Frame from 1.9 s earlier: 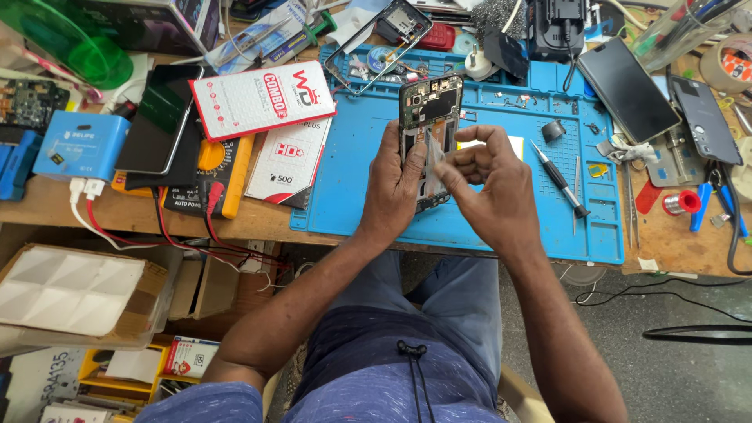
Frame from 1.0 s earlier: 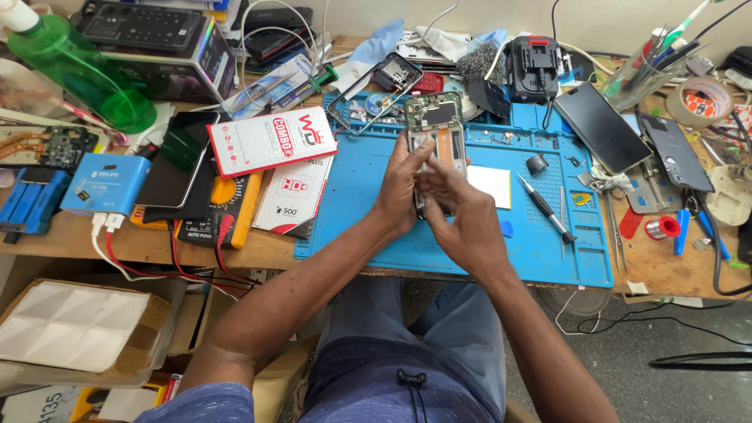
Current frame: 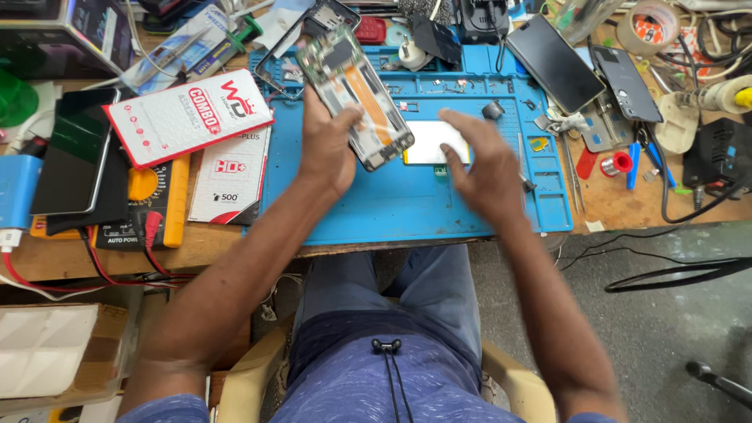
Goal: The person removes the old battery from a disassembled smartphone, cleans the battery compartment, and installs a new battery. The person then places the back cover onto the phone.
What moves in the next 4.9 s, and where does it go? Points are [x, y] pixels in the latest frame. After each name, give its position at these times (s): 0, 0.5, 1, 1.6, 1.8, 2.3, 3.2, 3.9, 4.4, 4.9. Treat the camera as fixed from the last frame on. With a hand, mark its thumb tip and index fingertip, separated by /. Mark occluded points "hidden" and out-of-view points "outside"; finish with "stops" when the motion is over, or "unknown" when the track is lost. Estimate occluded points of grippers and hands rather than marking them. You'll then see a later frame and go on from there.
disassembled smartphone with exposed circuit board: [355, 100] [367, 70] [376, 84] [389, 93] [390, 93] [393, 96] [404, 103] [402, 102] [393, 102] [383, 101]
white phone battery with yellow edges: [435, 142] [470, 114] [485, 106] [386, 97] [378, 100] [387, 104] [399, 114] [399, 114] [392, 122] [460, 114]
left hand: [357, 111]/[327, 61] [343, 55]/[346, 25] [352, 73]/[357, 41] [341, 70]/[387, 62] [339, 70]/[387, 64] [398, 94]/[384, 48] [412, 104]/[408, 70] [397, 90]/[398, 59] [363, 75]/[387, 63] [364, 81]/[373, 64]
right hand: [440, 149]/[442, 112] [475, 127]/[474, 109] [536, 103]/[484, 92] [415, 97]/[417, 75] [408, 100]/[412, 78] [407, 108]/[425, 84] [432, 76]/[431, 70] [430, 84]/[434, 64] [416, 90]/[422, 81] [478, 98]/[496, 59]

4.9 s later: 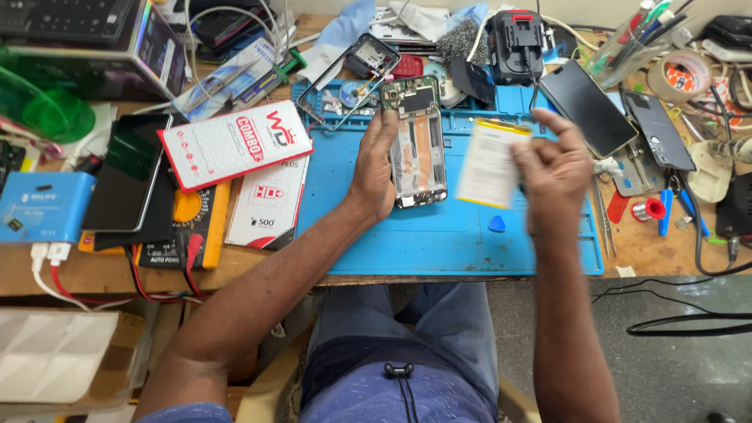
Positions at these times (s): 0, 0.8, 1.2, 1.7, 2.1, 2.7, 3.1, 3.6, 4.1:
disassembled smartphone with exposed circuit board: [415, 141] [409, 124] [409, 136] [418, 144] [419, 146] [425, 153] [424, 153] [430, 153] [429, 156]
white phone battery with yellow edges: [492, 163] [500, 192] stops
black and silver precision screwdriver: hidden [543, 189] [561, 171] stops
thin metal tweezers: [551, 196] [551, 196] [551, 196] [551, 196] [531, 213] [501, 240] [498, 247] [490, 229] [483, 224]
left hand: [399, 122]/[408, 106] [406, 142]/[387, 93] [408, 151]/[398, 102] [415, 154]/[400, 104] [416, 159]/[402, 106] [422, 169]/[415, 116] [421, 169]/[415, 119] [425, 172]/[422, 115] [429, 171]/[416, 114]
right hand: [508, 147]/[528, 112] [543, 215]/[548, 195] [557, 224]/[563, 211] [551, 231]/[552, 201] [565, 233]/[570, 195] [477, 215]/[480, 204] [468, 214]/[468, 200] [467, 195]/[469, 180] [462, 191]/[464, 175]

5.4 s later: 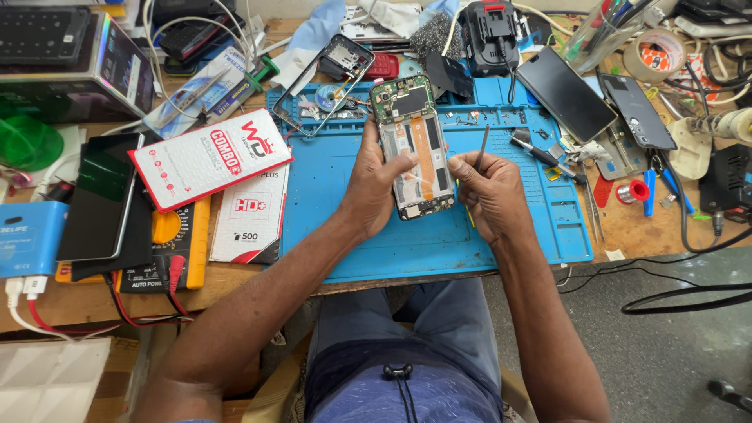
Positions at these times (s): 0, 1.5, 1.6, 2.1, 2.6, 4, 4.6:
disassembled smartphone with exposed circuit board: [412, 147] [406, 149] [403, 148] [396, 145] [388, 140] [382, 148] [388, 142]
thin metal tweezers: [482, 150] [428, 174] [428, 174] [415, 194] [402, 214] [531, 166] hidden
left hand: [416, 159]/[398, 107] [377, 135]/[425, 132] [371, 134]/[418, 124] [368, 132]/[417, 125] [352, 137]/[399, 114] [343, 117]/[406, 113] [369, 131]/[401, 107]
right hand: [455, 161]/[454, 163] [417, 173]/[431, 175] [413, 178]/[422, 174] [434, 167]/[440, 169] [389, 201]/[393, 197] [506, 181]/[526, 154] [490, 183]/[491, 160]

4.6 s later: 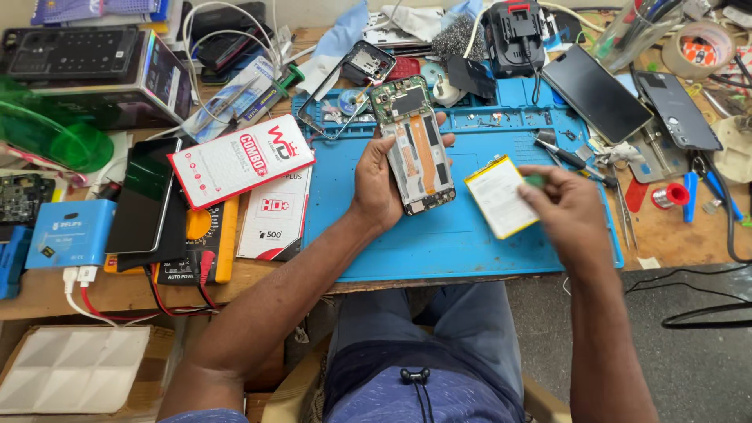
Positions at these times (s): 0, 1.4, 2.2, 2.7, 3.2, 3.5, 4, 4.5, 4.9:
disassembled smartphone with exposed circuit board: [412, 145] [419, 142] [424, 140] [427, 146] [433, 150] stops
white phone battery with yellow edges: [504, 197] [421, 164] [460, 152] [449, 161] [440, 169] [433, 170] stops
left hand: [394, 134]/[426, 110] [393, 123]/[436, 109] [424, 130]/[440, 104] [430, 133]/[443, 109] [438, 145]/[444, 134] stops
right hand: [517, 187]/[519, 164] [446, 168]/[448, 144] [443, 170]/[456, 133] [452, 169]/[454, 156] [458, 125]/[466, 118] [455, 126]/[465, 123] [453, 128]/[465, 124] [465, 125]/[464, 122] [457, 130]/[465, 125]

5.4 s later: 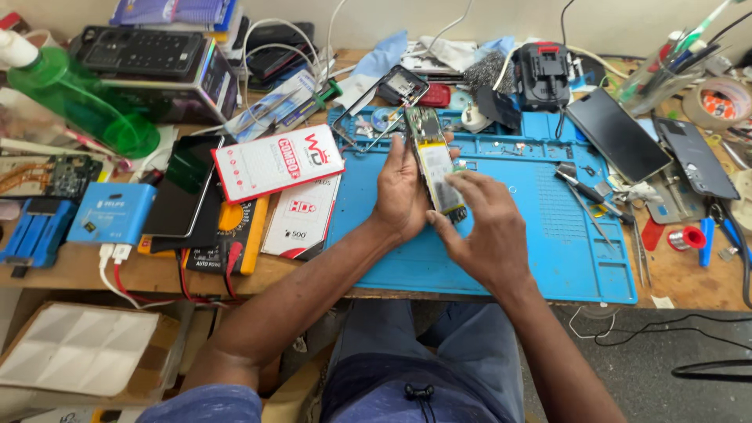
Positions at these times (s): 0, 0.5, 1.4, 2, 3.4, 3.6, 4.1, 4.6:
disassembled smartphone with exposed circuit board: [435, 165] [459, 171] [465, 197] [466, 205] [509, 203] [510, 204] [520, 193] [505, 199]
green and white toothbrush: [693, 38] [693, 38] [693, 38] [693, 38] [693, 38] [693, 38] [693, 38] [631, 119]
left hand: [401, 134]/[446, 128] [441, 156]/[430, 118] [448, 197]/[447, 180] [454, 209]/[448, 197] [476, 201]/[476, 189] [479, 202]/[480, 188] [486, 194]/[486, 179] [468, 199]/[464, 187]
right hand: [435, 213]/[453, 173] [479, 195]/[484, 178] [479, 212]/[480, 200] [483, 203]/[482, 199] outside outside outside [611, 98]/[623, 92]

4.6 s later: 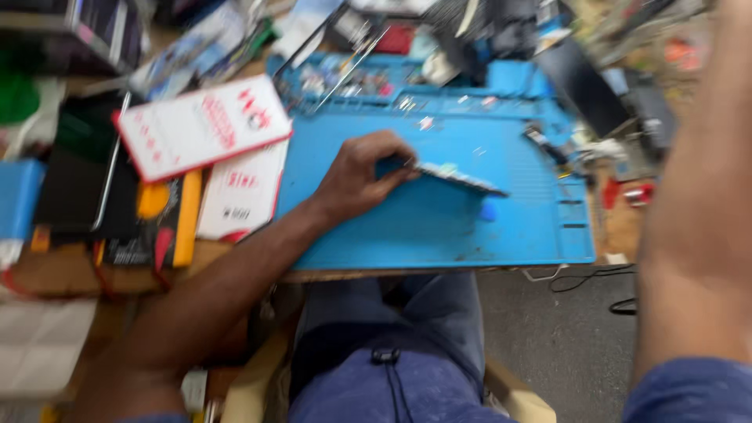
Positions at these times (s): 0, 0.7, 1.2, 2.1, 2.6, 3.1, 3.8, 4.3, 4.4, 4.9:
disassembled smartphone with exposed circuit board: [452, 177] [408, 180] [404, 177] [399, 177] [395, 176] [433, 185] stops
green and white toothbrush: [648, 63] [506, 198] [500, 198] [504, 196] [488, 202] [584, 185] [495, 109] stops
left hand: [413, 177]/[409, 163] [408, 190]/[405, 178] [408, 186]/[405, 174] [406, 187]/[402, 174] stops
right hand: [557, 62]/[568, 55] [457, 195]/[429, 170] [458, 193]/[427, 174] [455, 192]/[429, 172] [444, 195]/[424, 177] [516, 161]/[514, 146] [449, 185]/[447, 175] [428, 180]/[434, 179] stops

